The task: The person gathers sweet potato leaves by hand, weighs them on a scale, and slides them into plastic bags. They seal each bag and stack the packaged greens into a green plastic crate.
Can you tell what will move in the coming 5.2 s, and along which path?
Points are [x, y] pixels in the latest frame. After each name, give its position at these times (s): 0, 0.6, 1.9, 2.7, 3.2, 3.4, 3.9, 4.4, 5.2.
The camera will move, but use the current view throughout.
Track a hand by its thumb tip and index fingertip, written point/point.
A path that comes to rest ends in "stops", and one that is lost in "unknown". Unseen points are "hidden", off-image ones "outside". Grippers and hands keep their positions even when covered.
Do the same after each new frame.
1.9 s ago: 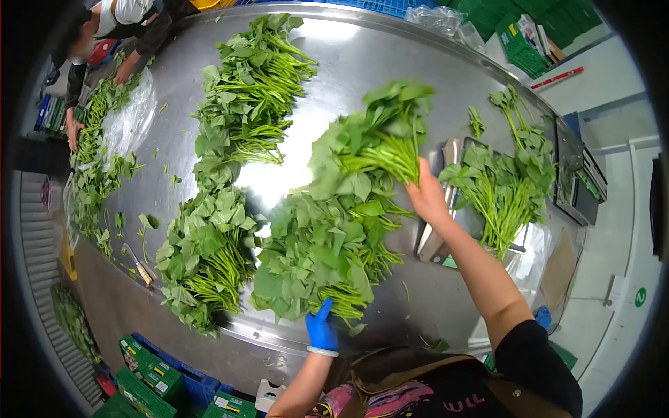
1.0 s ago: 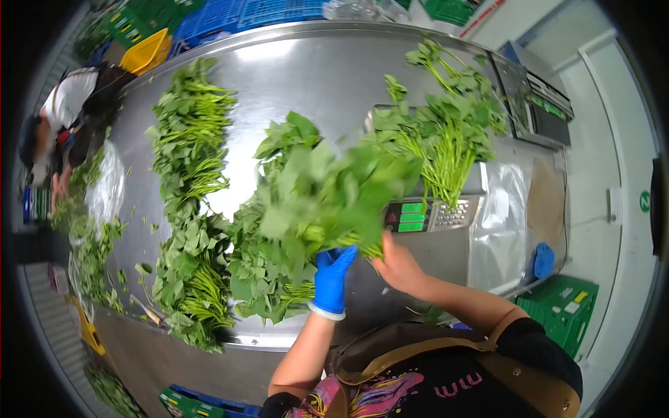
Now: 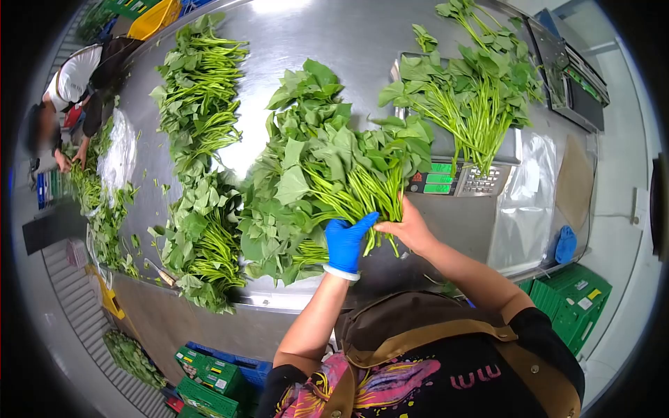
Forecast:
bunch of sweet potato leaves: [355, 172] [355, 176] [463, 98] [463, 98] [463, 98] [463, 98] [463, 98] [476, 93] [468, 102]
tan wrapping sheet: [574, 191] [574, 191] [574, 191] [574, 191] [577, 188] [576, 185] [553, 192] [548, 180] [548, 180]
single leafy stem: hidden hidden [535, 111] [530, 79] stops
left hand: [373, 216]/[368, 205] [377, 230]/[369, 214] [454, 183]/[453, 164] [473, 264]/[475, 258] [455, 285]/[455, 277] [461, 276]/[460, 269] [488, 209]/[490, 191] [490, 148]/[498, 129] [506, 231]/[501, 217]
right hand: [375, 226]/[381, 192] [385, 232]/[383, 196] [547, 146]/[536, 145] [526, 186]/[528, 178] [552, 200]/[563, 197] [557, 198]/[558, 197] [542, 237]/[544, 222] [520, 129]/[518, 131] [520, 240]/[523, 216]

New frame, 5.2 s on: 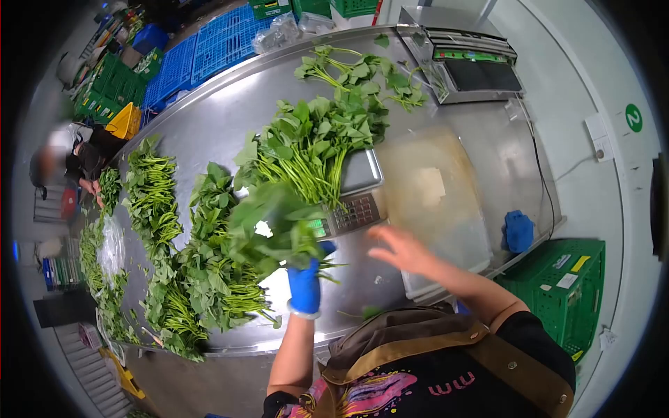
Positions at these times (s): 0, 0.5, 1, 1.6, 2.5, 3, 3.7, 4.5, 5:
bunch of sweet potato leaves: [311, 148] [311, 148] [311, 148] [311, 148] [311, 148] [311, 148] [311, 148] [311, 148] [364, 129]
tan wrapping sheet: [429, 183] [434, 170] [439, 148] [440, 218] stops
small bunch of sweet potato leaves: [277, 230] [240, 282] [242, 271] [252, 170] [238, 249] [254, 293] [285, 298] [295, 290] [295, 290]
left hand: [313, 254]/[319, 243] [280, 287]/[283, 280] [284, 278]/[283, 269] [288, 185]/[275, 186] [275, 270]/[267, 262] [284, 300]/[281, 298] [301, 318]/[298, 315] [246, 183]/[261, 192] [343, 155]/[333, 142]
right hand: [372, 256]/[372, 232] [421, 244]/[421, 224] [421, 193]/[422, 177] [365, 238]/[365, 221] [274, 277]/[281, 268] [302, 284]/[305, 279] [319, 178]/[328, 179] [355, 152]/[359, 156] [361, 174]/[381, 158]

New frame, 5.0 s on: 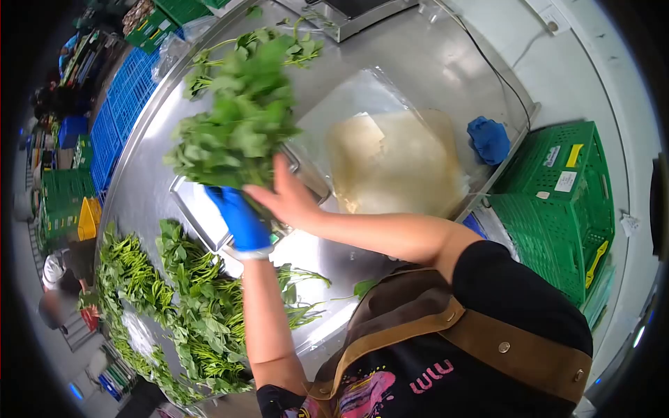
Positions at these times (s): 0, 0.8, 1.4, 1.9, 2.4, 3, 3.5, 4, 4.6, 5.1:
bunch of sweet potato leaves: [240, 131] [396, 158] [403, 160] [408, 209] [402, 203] [482, 240] [459, 227] [424, 201] [459, 206] [412, 244]
tan wrapping sheet: [395, 165] [405, 182] [425, 192] [397, 207] [394, 207] [477, 238] [454, 216] [424, 181] [453, 188] [394, 221]
clear plastic bag: [371, 141] [371, 141] [371, 141] [371, 141] [371, 141] [377, 159] [399, 173] [393, 179] [449, 154] [414, 213]
left hand: [225, 177]/[216, 166] [332, 204]/[325, 194] [362, 182]/[357, 178] [402, 241]/[389, 213] [394, 233]/[382, 212] [409, 208]/[411, 206] [470, 222]/[469, 212] [434, 242]/[426, 223] [388, 221]/[383, 205] [402, 285]/[405, 269]
right hand: [248, 189]/[269, 153] [464, 171]/[462, 160] [461, 168]/[460, 165] [412, 231]/[412, 226] [406, 228]/[371, 203] [506, 251]/[487, 226] [475, 206]/[455, 215] [454, 200]/[436, 203] [479, 221]/[469, 208] [456, 260]/[451, 228]

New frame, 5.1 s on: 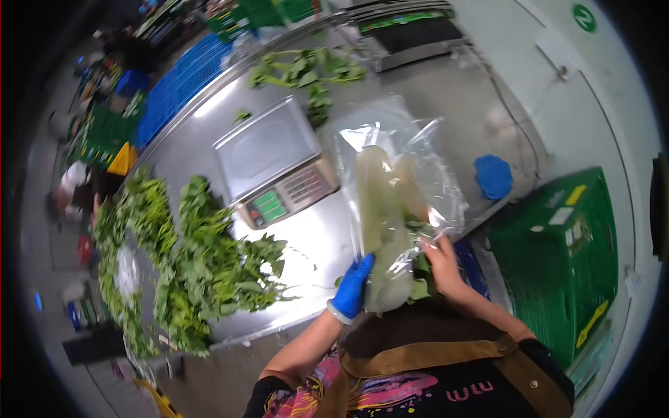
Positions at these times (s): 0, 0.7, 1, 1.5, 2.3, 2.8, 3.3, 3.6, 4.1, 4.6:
bunch of sweet potato leaves: [392, 230] [375, 240] [362, 251] [356, 254] [348, 260] [377, 260] [380, 264] [386, 270] [388, 274] [385, 266]
tan wrapping sheet: [389, 225] [407, 211] [406, 224] [396, 218] [435, 92] [438, 113] stops
clear plastic bag: [402, 209] [376, 239] [368, 259] [358, 267] [363, 260] [386, 280] [392, 283] [397, 287] [402, 293] [393, 276]
left hand: [372, 258]/[381, 251] [310, 262]/[327, 263] [301, 276]/[319, 285] [326, 280]/[343, 304] [307, 295]/[325, 309] [362, 336]/[363, 334] [377, 338]/[383, 336] [376, 349]/[383, 343] [378, 353]/[386, 347] [370, 330]/[374, 317]
right hand: [424, 240]/[426, 216] [434, 226]/[437, 225] [440, 231]/[442, 240] [356, 294]/[359, 289] [389, 203]/[378, 180] [444, 306]/[444, 303] [397, 282]/[385, 267] [390, 358]/[390, 352] [433, 346]/[434, 343] [449, 290]/[440, 283]

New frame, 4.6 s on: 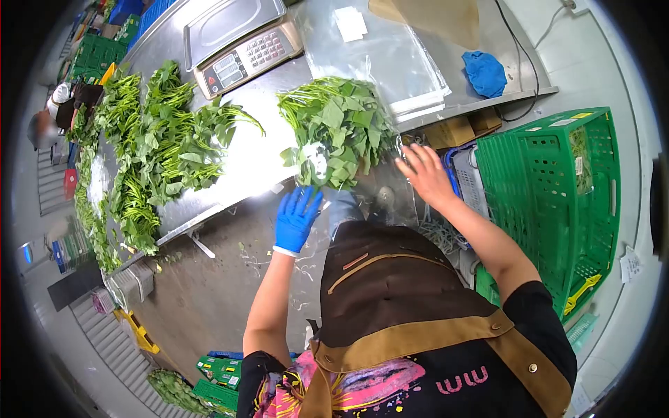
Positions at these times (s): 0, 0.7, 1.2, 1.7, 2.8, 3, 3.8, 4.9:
bunch of sweet potato leaves: [337, 127] [336, 128] [329, 120] [322, 112] [590, 199] [562, 178] hidden hidden
clear plastic bag: [345, 141] [338, 130] [331, 125] [326, 108] [589, 199] [561, 178] hidden hidden
small bunch of sweet potato leaves: [209, 141] [209, 141] [209, 141] [209, 141] [209, 141] [209, 141] [200, 145] [136, 138]
left hand: [311, 211]/[317, 191] [288, 161]/[298, 178] [286, 158]/[283, 153] [293, 121]/[296, 90] [542, 103]/[541, 104] [457, 106]/[459, 109] [217, 169]/[218, 170] [160, 151]/[169, 137]
right hand: [416, 174]/[404, 159] [411, 134]/[412, 130] [370, 132]/[375, 101] [381, 91]/[371, 81] [596, 241]/[595, 233] [565, 226]/[565, 223] [247, 128]/[251, 114] [162, 140]/[161, 136]

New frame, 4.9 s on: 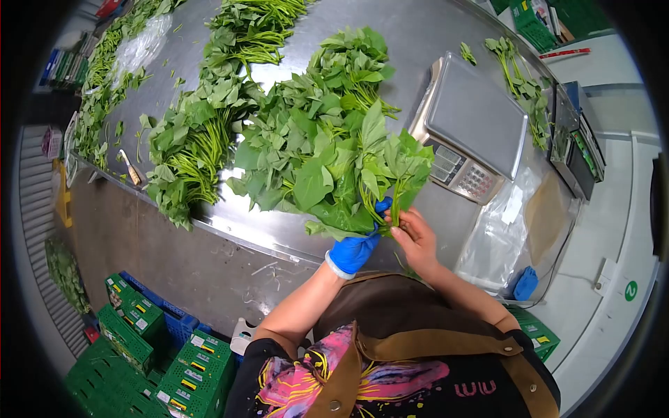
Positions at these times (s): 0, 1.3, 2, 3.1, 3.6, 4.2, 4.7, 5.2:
small bunch of sweet potato leaves: [361, 183] [291, 111] [289, 111] [480, 78] [467, 90] stops
bunch of sweet potato leaves: [345, 84] [355, 76] [376, 61] [510, 118] [479, 121] stops
single leafy stem: hidden hidden hidden hidden [531, 145] [570, 150] [509, 113] [512, 108]
small leafy sprig: hidden hidden hidden [396, 45] [396, 45] [396, 45] [386, 40] [391, 30]
left hand: [369, 226]/[377, 203] [308, 134]/[309, 122] [315, 132]/[314, 121] [477, 110]/[477, 105] [468, 129]/[462, 121] [470, 131]/[464, 125] [389, 80]/[377, 70] [390, 57]/[376, 37]
right hand: [392, 229]/[389, 216] [382, 103]/[377, 99] [386, 88]/[385, 83] [506, 135]/[504, 129] [516, 160]/[523, 158] [568, 173]/[575, 173] [492, 156]/[497, 141] [507, 148]/[514, 136]

